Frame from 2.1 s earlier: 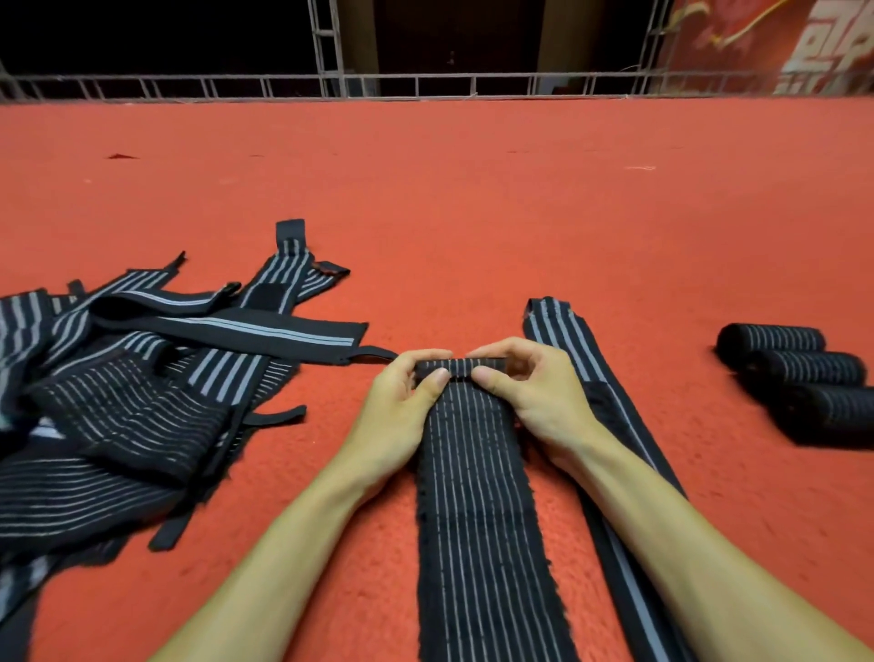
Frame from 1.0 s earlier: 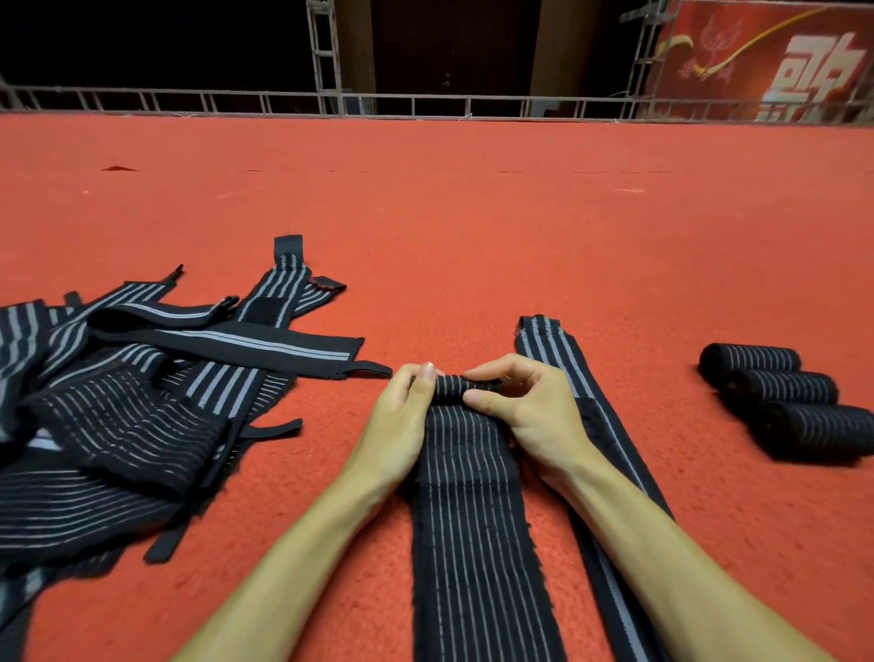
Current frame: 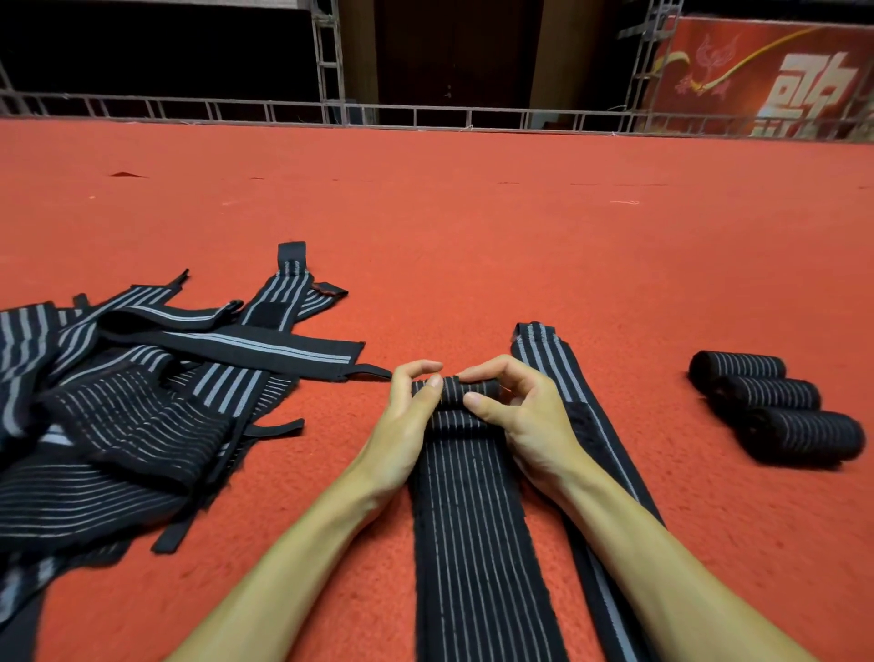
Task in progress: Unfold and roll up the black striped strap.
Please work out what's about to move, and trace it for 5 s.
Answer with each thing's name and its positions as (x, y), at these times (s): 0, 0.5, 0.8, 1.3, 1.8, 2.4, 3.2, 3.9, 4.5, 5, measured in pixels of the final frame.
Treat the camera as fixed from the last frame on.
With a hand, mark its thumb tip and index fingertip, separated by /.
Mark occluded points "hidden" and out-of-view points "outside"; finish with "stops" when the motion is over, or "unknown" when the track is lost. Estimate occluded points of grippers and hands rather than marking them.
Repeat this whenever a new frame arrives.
black strap with thin white stripes: (472, 505) (466, 505) (465, 504) (471, 504) (467, 504) (467, 490) (455, 452) (454, 433) (456, 422) (453, 389)
left hand: (441, 375)/(448, 366) (445, 387)/(443, 374) (441, 410)/(458, 381) (439, 373)/(444, 377) (449, 412)/(447, 381) (432, 370)/(441, 369) (439, 420)/(437, 389) (445, 387)/(437, 373) (436, 425)/(450, 370) (435, 386)/(431, 360)
right hand: (459, 401)/(462, 384) (462, 374)/(452, 370) (459, 378)/(450, 384) (460, 401)/(470, 379) (486, 355)/(460, 375) (469, 397)/(463, 384) (455, 369)/(455, 377) (464, 380)/(457, 357) (459, 379)/(466, 368) (461, 419)/(484, 384)

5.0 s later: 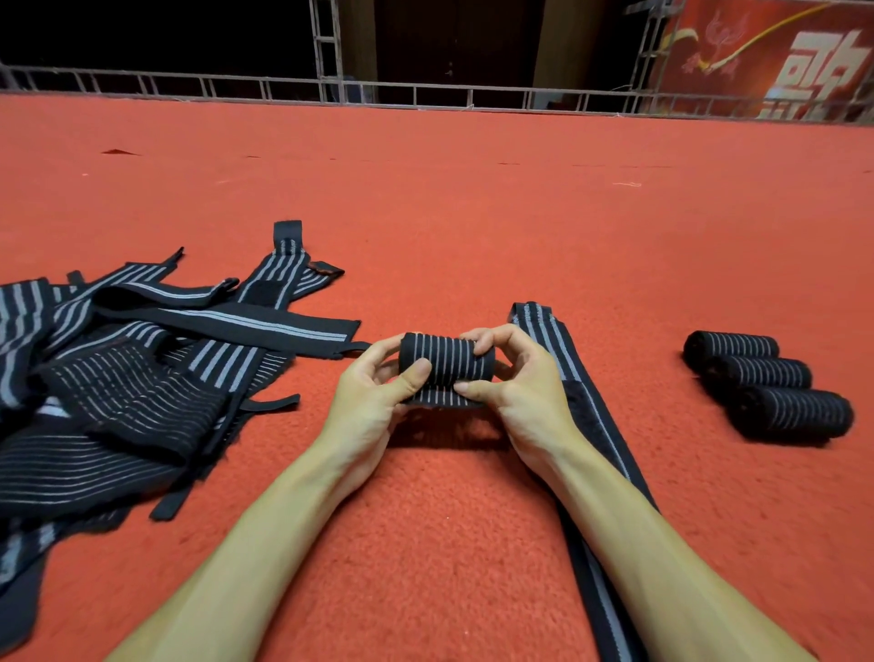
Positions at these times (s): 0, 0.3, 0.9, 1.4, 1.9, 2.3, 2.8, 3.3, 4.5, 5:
black strap with thin white stripes: (447, 363) (436, 360) (484, 360) (764, 446) (788, 441) (797, 450) (837, 455) stops
black strap with thin white stripes: (126, 412) (126, 412) (126, 412) (126, 412) (126, 412) (126, 412) (126, 412) (141, 433) (481, 511) (472, 496)
left hand: (429, 363)/(426, 337) (422, 376)/(417, 339) (467, 384)/(456, 346) (794, 476)/(756, 437) (804, 452)/(765, 418) (752, 434)/(736, 397) (287, 448)/(310, 429) (111, 438)/(124, 402) (324, 496)/(350, 491) (335, 402)/(324, 392)
right hand: (455, 395)/(478, 360) (457, 342)/(449, 330) (506, 371)/(512, 327) (826, 469)/(819, 424) (838, 455)/(839, 418) (872, 444)/(857, 391) (419, 417)/(406, 392) (182, 393)/(209, 382) (508, 484)/(508, 460) (432, 419)/(429, 413)

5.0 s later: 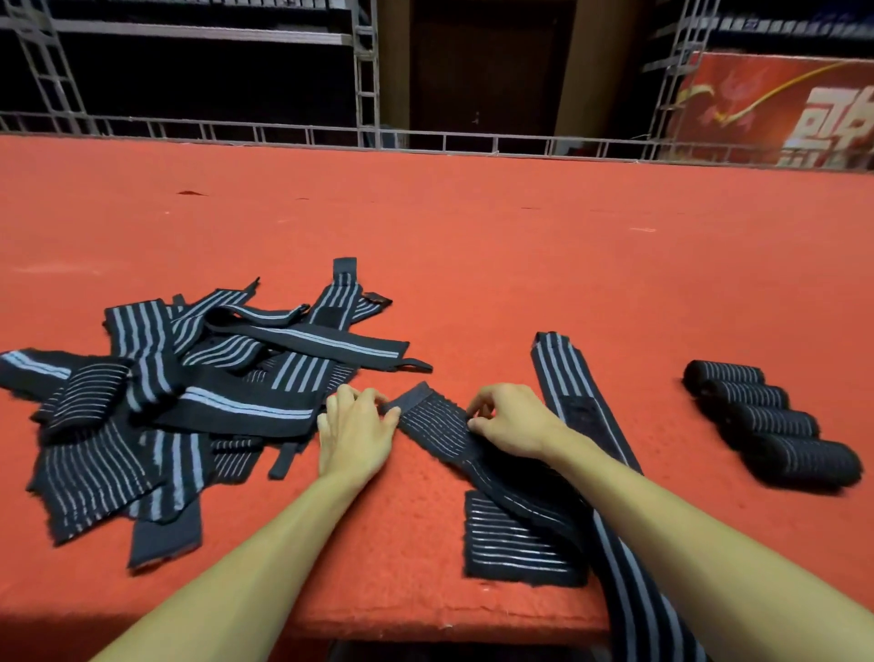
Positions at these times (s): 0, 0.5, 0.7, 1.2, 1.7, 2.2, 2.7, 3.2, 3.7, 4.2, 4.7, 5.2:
black strap with thin white stripes: (503, 478) (493, 458) (501, 457) (678, 499) (533, 493) (512, 506) (522, 549) stops
black strap with thin white stripes: (90, 444) (90, 444) (90, 444) (90, 444) (90, 444) (90, 444) (90, 444) (75, 418) (79, 431) (364, 373) (465, 381) (439, 557)
left hand: (394, 401)/(384, 395) (412, 376)/(402, 362) (489, 403)/(490, 376) (594, 394)/(614, 362) (501, 456)/(492, 433) (486, 444)/(488, 429) (422, 459)/(445, 446) (140, 471)/(130, 451) (158, 452)/(170, 440) (362, 408)/(351, 381) (450, 387)/(465, 370) (439, 488)/(451, 489)
right hand: (471, 418)/(468, 414) (447, 348)/(447, 358) (502, 288)/(502, 291) (635, 184)/(629, 184) (551, 333)/(554, 330) (510, 380)/(516, 370) (463, 402)/(450, 388) (258, 438)/(251, 431) (219, 453)/(211, 427) (428, 327)/(423, 333) (555, 230)/(556, 229) (469, 343)/(468, 337)

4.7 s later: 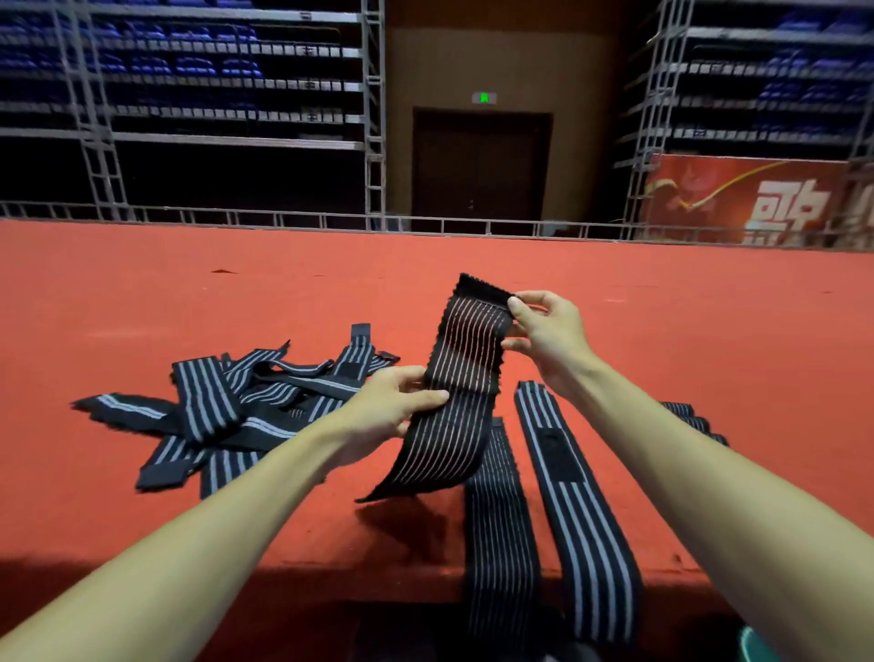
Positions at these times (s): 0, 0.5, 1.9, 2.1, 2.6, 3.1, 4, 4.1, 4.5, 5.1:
black strap with thin white stripes: (500, 532) (500, 532) (490, 534) (492, 528) (510, 466) (476, 529) (441, 506) (440, 507) (438, 506) (471, 459)
black strap with thin white stripes: (456, 396) (440, 528) (419, 552) (419, 552) (419, 552) (419, 552) hidden hidden hidden (432, 548)
left hand: (446, 397)/(456, 387) (439, 467)/(447, 468) (462, 462)/(472, 447) (464, 463)/(463, 439) (501, 435)/(511, 426) (461, 470)/(472, 458) (408, 412)/(408, 411) (407, 411)/(407, 410) (410, 411)/(409, 410) (457, 395)/(471, 406)
right hand: (510, 300)/(511, 300) (459, 375)/(458, 371) (493, 418)/(494, 418) (500, 413)/(501, 413) (524, 352)/(527, 349) (478, 391)/(478, 387) (436, 416)/(436, 417) (436, 416)/(436, 417) (435, 414)/(433, 412) (476, 387)/(480, 386)

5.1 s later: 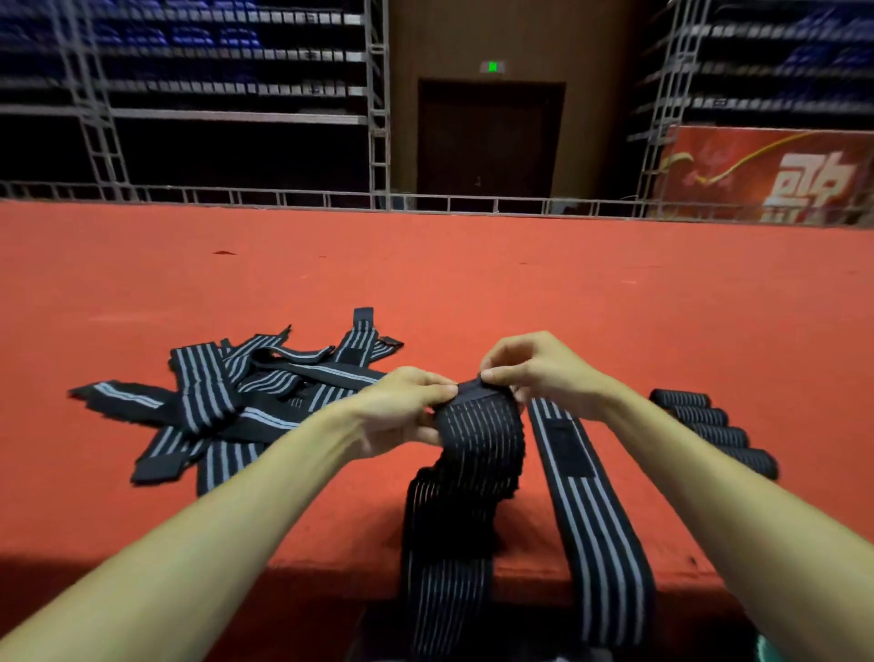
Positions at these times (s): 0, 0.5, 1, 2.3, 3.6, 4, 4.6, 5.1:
black strap with thin white stripes: (475, 457) (486, 471) (483, 475) (479, 474) (482, 470) (485, 469) (481, 473) (489, 470)
black strap with thin white stripes: (434, 546) hidden hidden hidden (442, 519) (445, 521) (441, 528) (448, 524)
left hand: (461, 390)/(476, 401) (474, 348)/(482, 350) (469, 389)/(476, 386) (465, 400)/(471, 390) (464, 408)/(471, 376) (467, 388)/(466, 389) (467, 415)/(472, 397) (464, 384)/(468, 391)
right hand: (481, 380)/(485, 380) (500, 340)/(500, 365) (485, 378)/(476, 400) (480, 388)/(473, 401) (477, 390)/(472, 394) (476, 407)/(474, 393) (480, 384)/(471, 404) (475, 405)/(476, 390)

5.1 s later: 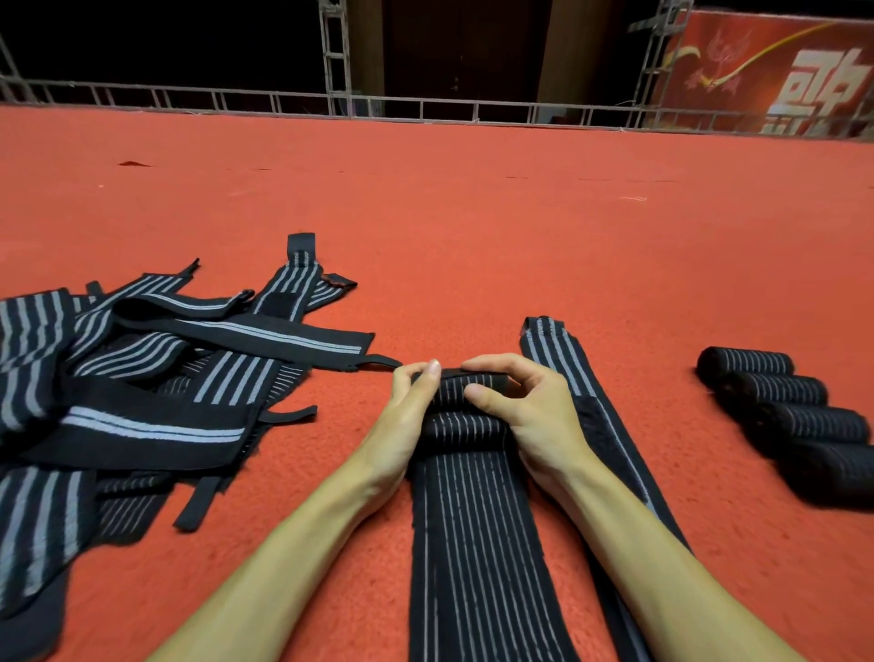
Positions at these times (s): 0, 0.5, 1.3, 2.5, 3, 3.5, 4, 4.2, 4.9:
black strap with thin white stripes: (483, 502) (477, 492) (478, 478) (474, 431) (457, 411) (461, 383) (459, 386) (493, 382) outside
black strap with thin white stripes: (422, 553) (425, 551) (422, 530) hidden hidden hidden hidden hidden hidden
left hand: (442, 362)/(448, 367) (449, 387)/(440, 369) (459, 384)/(460, 377) (470, 391)/(453, 380) (446, 416)/(452, 366) (445, 382)/(438, 357) (441, 395)/(436, 359) (472, 392)/(460, 360) outside/(852, 508)
right hand: (461, 393)/(462, 370) (472, 361)/(456, 358) (494, 385)/(489, 357) (497, 400)/(476, 371) (457, 374)/(457, 368) (460, 405)/(475, 359) (466, 379)/(473, 361) (507, 389)/(516, 354) outside

